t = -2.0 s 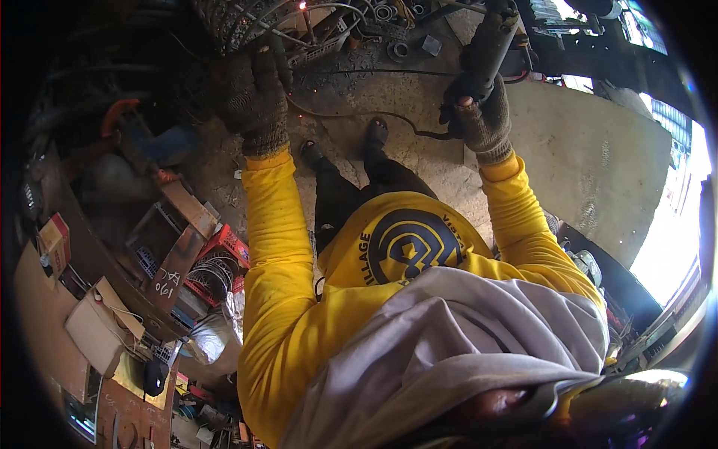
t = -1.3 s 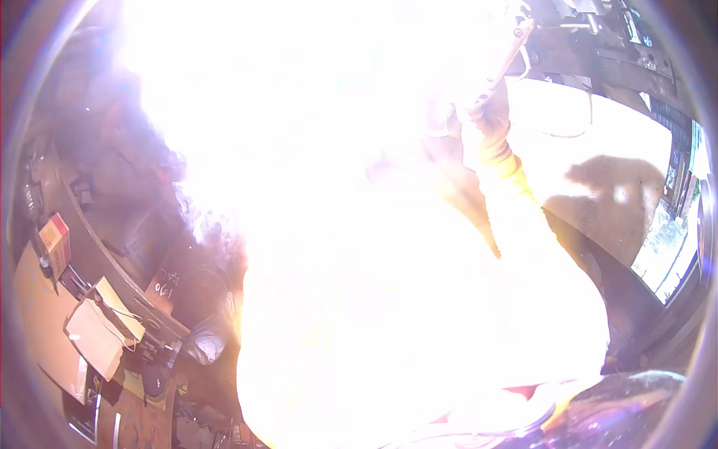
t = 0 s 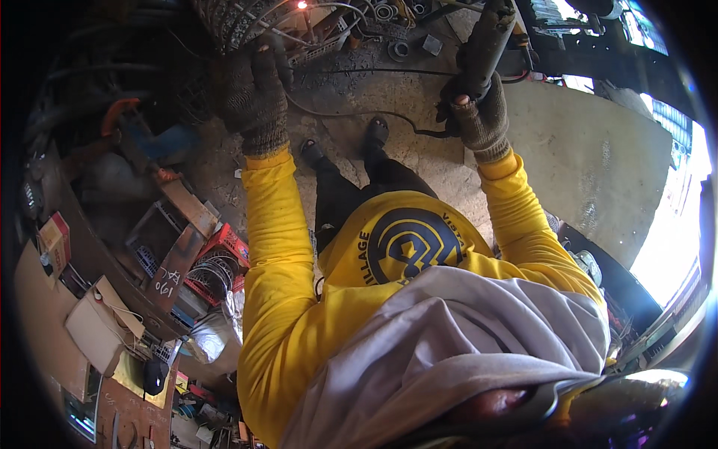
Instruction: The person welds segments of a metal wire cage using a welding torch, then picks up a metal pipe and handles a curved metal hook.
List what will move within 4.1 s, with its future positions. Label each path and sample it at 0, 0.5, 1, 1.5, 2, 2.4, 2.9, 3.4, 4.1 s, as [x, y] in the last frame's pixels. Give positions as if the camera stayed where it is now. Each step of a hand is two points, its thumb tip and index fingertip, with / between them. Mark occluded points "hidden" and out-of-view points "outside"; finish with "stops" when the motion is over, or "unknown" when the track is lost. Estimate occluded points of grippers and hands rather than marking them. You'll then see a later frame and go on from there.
welding torch with cable: [485, 48] [487, 47] [500, 47] [485, 51] [482, 48] [482, 48] [483, 49] [478, 49] hidden

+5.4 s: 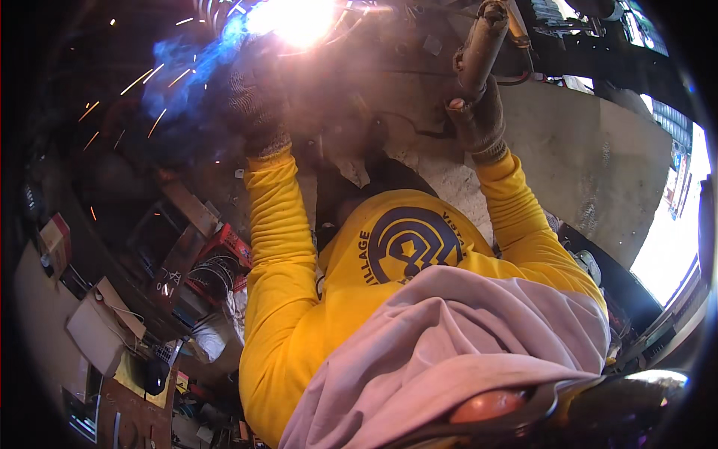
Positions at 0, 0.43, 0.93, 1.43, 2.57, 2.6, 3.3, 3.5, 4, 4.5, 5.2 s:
metal wire cage: [277, 16] [281, 18] [278, 16] [269, 16] outside outside outside [252, 14] [258, 15] [259, 31] [264, 35]
welding torch with cable: [480, 51] [497, 55] [481, 51] [475, 50] [591, 86] [598, 92] [609, 35] [604, 19] [603, 23] [603, 23] hidden
left hand: [261, 47]/[259, 39] [263, 48]/[263, 44] [272, 44]/[273, 51] [267, 49]/[252, 44] [255, 51]/[248, 44] [254, 52]/[247, 45] [232, 60]/[221, 52] [237, 68]/[229, 67] [246, 57]/[235, 55] [246, 60]/[234, 56] [242, 53]/[266, 42]
right hand: [449, 104]/[461, 66] [463, 102]/[463, 65] [451, 99]/[459, 69] [444, 99]/[457, 65] [576, 72]/[573, 68] [581, 73]/[577, 71] [602, 14]/[599, 13] [582, 2]/[580, 2] [596, 36]/[599, 34] [367, 10]/[329, 14] [371, 8]/[324, 6]

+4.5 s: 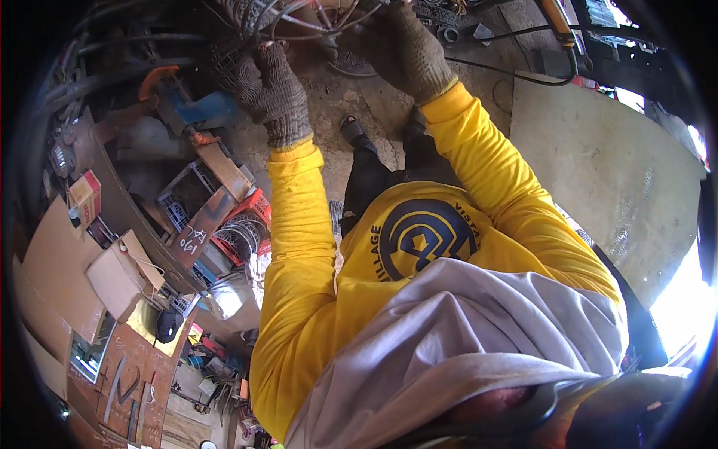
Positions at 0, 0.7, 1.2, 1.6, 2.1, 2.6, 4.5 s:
metal wire cage: [294, 11] [294, 18] [291, 13] [290, 15] [288, 13] [291, 12] outside
left hand: [272, 46]/[261, 41] [271, 37]/[296, 26] [250, 47]/[280, 29] [256, 43]/[276, 31] [259, 41]/[281, 27] [238, 55]/[278, 24] [331, 103]/[335, 105]
right hand: outside/[357, 1] outside [396, 1]/outside [396, 0]/outside outside [430, 17]/[391, 7] [441, 106]/[439, 96]

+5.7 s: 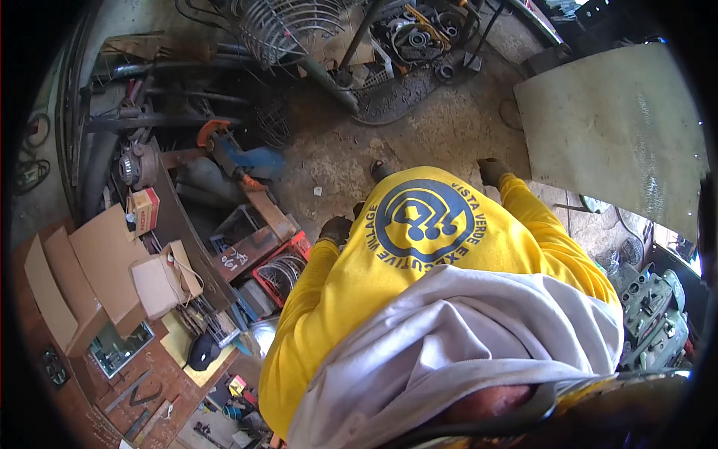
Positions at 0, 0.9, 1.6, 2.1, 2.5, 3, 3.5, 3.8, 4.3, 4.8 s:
metal wire cage: [287, 22] [287, 22] [287, 22] [287, 22] [287, 22] [285, 43] [286, 47] [288, 43] [286, 40] [291, 31]
left hand: [350, 222]/[345, 225] [369, 205]/[362, 199] [326, 221]/[324, 219] [335, 196]/[332, 197] [303, 91]/[317, 88] [286, 77]/[297, 66] [293, 73]/[306, 65] [293, 73]/[302, 64] [289, 69]/[303, 57] [329, 165]/[328, 158]
right hand: [477, 161]/[476, 168] [473, 158]/[473, 161] [436, 144]/[442, 149] [437, 157]/[446, 160] [393, 65]/[379, 77] [349, 40]/[334, 48] [349, 37]/[333, 42] [354, 37]/[339, 43] [348, 38]/[330, 44] [408, 95]/[410, 102]

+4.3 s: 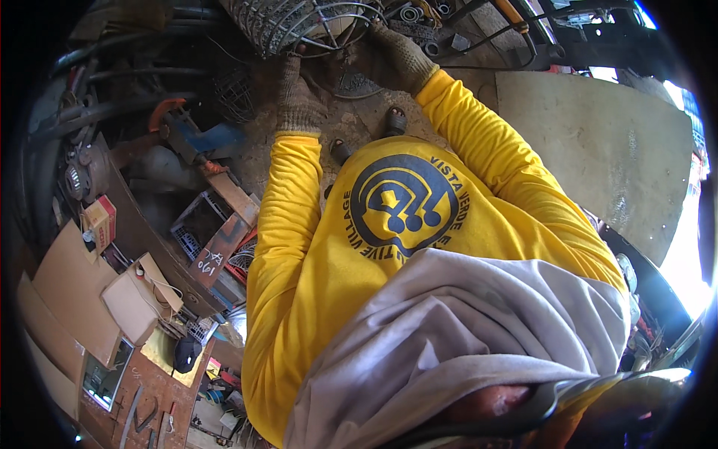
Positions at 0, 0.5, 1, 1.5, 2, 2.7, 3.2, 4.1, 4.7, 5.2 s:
left hand: [291, 54]/[309, 38] [313, 154]/[311, 144] [306, 214]/[303, 208] [278, 184]/[275, 179] [285, 231]/[285, 232] [217, 134]/[218, 132] unknown
right hand: [373, 24]/[348, 27] [410, 86]/[407, 91] [442, 154]/[440, 143] [422, 110]/[423, 115] [391, 122]/[396, 126] [354, 101]/[358, 110] [331, 154]/[331, 160] [297, 187]/[310, 182] [336, 171]/[335, 174] [313, 130]/[320, 126]

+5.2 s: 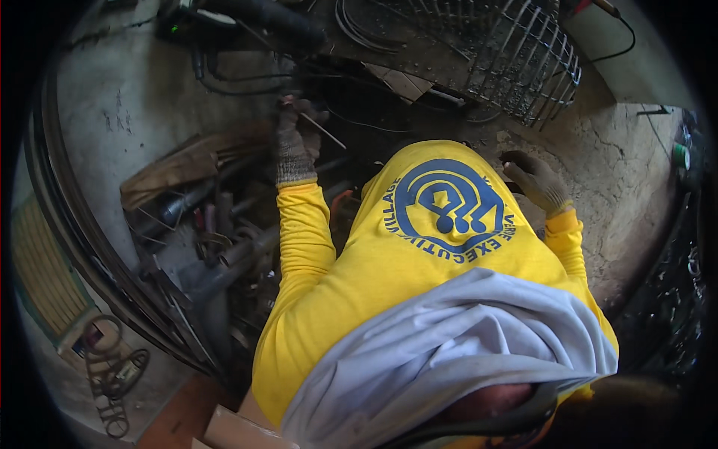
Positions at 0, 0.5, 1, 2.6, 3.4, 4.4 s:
thin curved metal rod: [316, 125] [383, 122] hidden hidden hidden hidden
left hand: [288, 101]/[289, 93] [390, 98]/[401, 91] [341, 72]/[353, 60] [334, 62]/[332, 50] [343, 58]/[343, 37] [325, 73]/[345, 58]
right hand: [508, 162]/[502, 154] [402, 86]/[400, 79] [382, 9]/[392, 5] outside [302, 20]/outside [314, 70]/[361, 18]

